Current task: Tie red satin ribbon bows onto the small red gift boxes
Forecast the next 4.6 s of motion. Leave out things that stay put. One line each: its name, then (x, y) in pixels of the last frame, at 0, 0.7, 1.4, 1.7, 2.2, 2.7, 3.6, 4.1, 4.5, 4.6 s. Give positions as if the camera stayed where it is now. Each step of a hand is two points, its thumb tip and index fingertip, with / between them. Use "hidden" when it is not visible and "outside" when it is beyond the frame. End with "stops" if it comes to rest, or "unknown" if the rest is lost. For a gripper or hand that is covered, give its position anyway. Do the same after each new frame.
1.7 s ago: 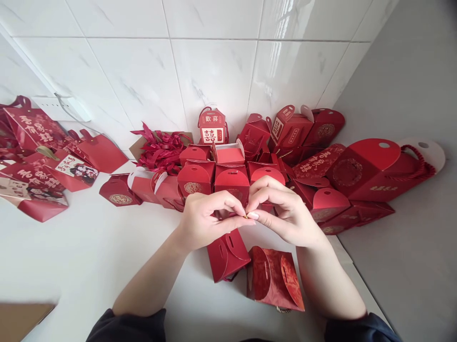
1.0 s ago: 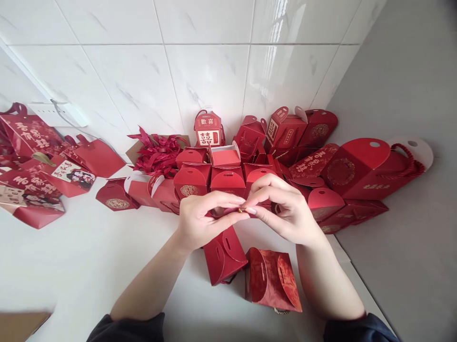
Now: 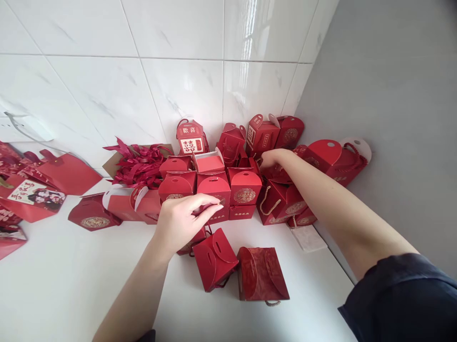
red gift box with window: (274, 172) (276, 150) (260, 223) (199, 310) (192, 286) (190, 293) (155, 299) (165, 301) (213, 286) (215, 281)
red strap with flower-shaped end: hidden hidden (181, 201) (203, 253) (199, 234) (198, 267) (157, 266) (173, 269) (238, 259) (239, 252)
small gold fastener: (221, 202) (214, 197) (207, 217) (201, 233) (201, 209) (200, 233) (153, 229) (170, 239) hidden hidden
crimson gift box with cord handle: (215, 258) (215, 258) (215, 258) (215, 258) (215, 258) (215, 258) (218, 264) (293, 147) (278, 145) (277, 153)
orange-red patterned gift box: (262, 275) (262, 275) (262, 275) (262, 275) (262, 275) (262, 275) (254, 224) (255, 229) stops
left hand: (217, 206)/(217, 205) (212, 203)/(209, 199) (178, 191)/(173, 191) (200, 236)/(199, 232) (200, 214)/(199, 210) (200, 241)/(204, 237) (150, 232)/(156, 229) (171, 242)/(170, 239) (241, 235)/(237, 234) (241, 229)/(237, 228)
right hand: (259, 170)/(263, 168) (284, 127)/(289, 126) (269, 165)/(257, 163) (229, 235)/(223, 249) (214, 285)/(199, 266) outside/(223, 262) (225, 284)/(206, 236) (288, 170)/(313, 121) (272, 146)/(296, 124) (272, 152)/(295, 131)

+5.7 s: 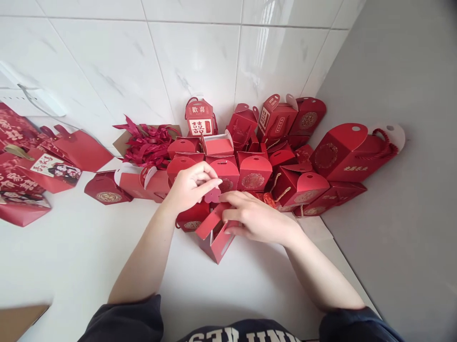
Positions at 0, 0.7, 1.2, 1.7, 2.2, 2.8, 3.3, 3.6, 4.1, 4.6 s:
red gift box with window: (216, 235) (233, 214) (234, 214) (231, 220) (231, 220) (231, 217) (231, 218) (229, 220) (231, 221) (225, 226)
red strap with flower-shaped end: (213, 195) (209, 217) (206, 225) (221, 205) (222, 187) (212, 195) (207, 194) (216, 199) (206, 192) (216, 211)
small gold fastener: hidden hidden hidden (238, 195) (251, 184) hidden hidden hidden hidden hidden
left hand: (222, 181)/(215, 182) (219, 226)/(215, 231) (220, 229)/(219, 237) (237, 188)/(238, 193) (225, 193)/(232, 176) (224, 204)/(218, 201) (225, 204)/(229, 203) (230, 207)/(229, 208) (227, 197)/(212, 200) (220, 219)/(209, 222)
right hand: (228, 229)/(226, 227) (250, 200)/(236, 204) (251, 203)/(236, 202) (241, 200)/(237, 185) (257, 185)/(253, 180) (249, 200)/(254, 196) (249, 205)/(255, 212) (245, 214)/(249, 212) (244, 211)/(256, 215) (234, 223)/(231, 231)

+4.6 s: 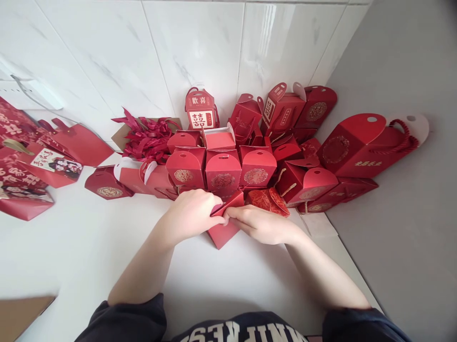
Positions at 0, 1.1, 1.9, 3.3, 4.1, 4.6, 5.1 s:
red gift box with window: (226, 223) (235, 221) (236, 219) (235, 227) stops
red strap with flower-shaped end: (216, 208) (237, 185) (243, 192) (270, 177) (234, 178) (236, 184) (238, 191)
small gold fastener: hidden hidden hidden hidden (248, 201) (247, 200) (250, 192)
left hand: (221, 216)/(209, 218) (225, 181)/(236, 180) (236, 202)/(241, 191) (237, 194)/(244, 192) (240, 200)/(247, 200) (241, 203)/(239, 195) (236, 192)/(233, 184)
right hand: (235, 220)/(232, 228) (244, 202)/(245, 206) (262, 199)/(257, 206) (250, 205)/(258, 201) (252, 211)/(252, 212) (252, 209)/(253, 205) (260, 196)/(254, 192)

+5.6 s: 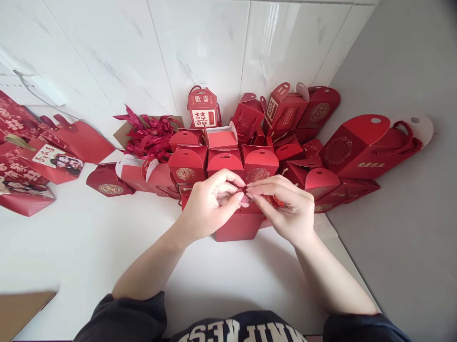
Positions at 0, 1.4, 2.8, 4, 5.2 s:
red strap with flower-shaped end: (243, 195) (242, 178) (252, 181) (230, 176) (226, 181)
left hand: (244, 197)/(243, 189) (238, 194)/(247, 187) (231, 207)/(240, 201) (230, 187)/(231, 196) (244, 204)/(242, 202)
right hand: (255, 195)/(248, 197) (253, 194)/(255, 186) (261, 193)/(257, 191) (247, 196)/(244, 191) (250, 202)/(255, 203)

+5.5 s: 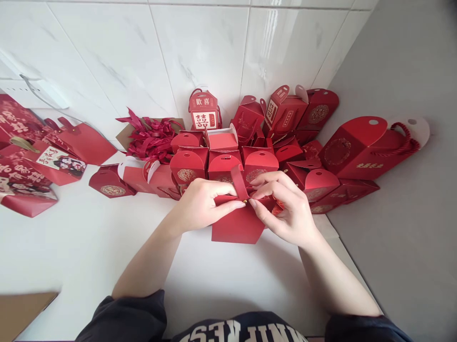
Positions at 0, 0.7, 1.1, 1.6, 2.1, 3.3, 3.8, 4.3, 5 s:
red gift box with window: (238, 223) (239, 225) (246, 230) (259, 247) (242, 216) (236, 217) (254, 225) (242, 225) (251, 254)
red strap with flower-shaped end: (239, 183) (246, 179) (249, 194) (253, 212) (279, 223) (284, 298) (264, 286) (286, 245) (253, 204)
small gold fastener: (246, 201) (247, 204) (246, 213) hidden hidden hidden hidden hidden (248, 223)
left hand: (243, 201)/(237, 204) (245, 207)/(238, 207) (245, 214)/(240, 214) (241, 239)/(247, 239) (245, 234)/(247, 237) (243, 240)/(247, 246) (246, 234)/(246, 232) (248, 217)/(250, 214) (248, 230)/(241, 216)
right hand: (255, 201)/(256, 203) (256, 206)/(255, 208) (263, 210)/(257, 212) (258, 227)/(251, 231) (269, 241)/(253, 233) (264, 236)/(259, 238) (271, 232)/(263, 233) (274, 289)/(267, 272) (262, 211)/(260, 209)

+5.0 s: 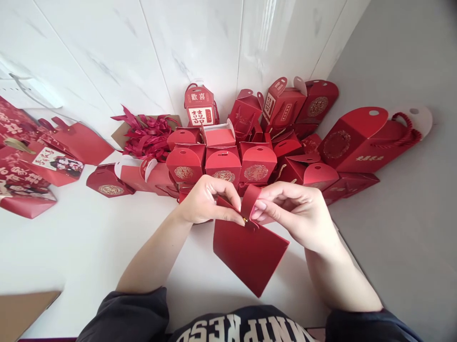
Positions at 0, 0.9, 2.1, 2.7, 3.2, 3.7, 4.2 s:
red gift box with window: (248, 252) (243, 226) (239, 235) (230, 217) (234, 210) stops
red strap with flower-shaped end: (249, 200) (251, 196) (250, 195) (235, 184) (231, 184) (235, 180) (232, 186)
small gold fastener: (245, 220) (246, 205) (243, 208) hidden hidden hidden hidden
left hand: (245, 227)/(238, 213) (246, 207)/(245, 203) (243, 210)/(238, 191) (234, 191)/(229, 200) (234, 191)/(230, 198) (235, 193)/(233, 198) (230, 192)/(226, 200)
right hand: (258, 208)/(256, 206) (255, 199)/(252, 204) (250, 206)/(253, 211) (242, 190)/(241, 195) (238, 190)/(238, 186) (238, 184)/(242, 187) (240, 195)/(239, 194)

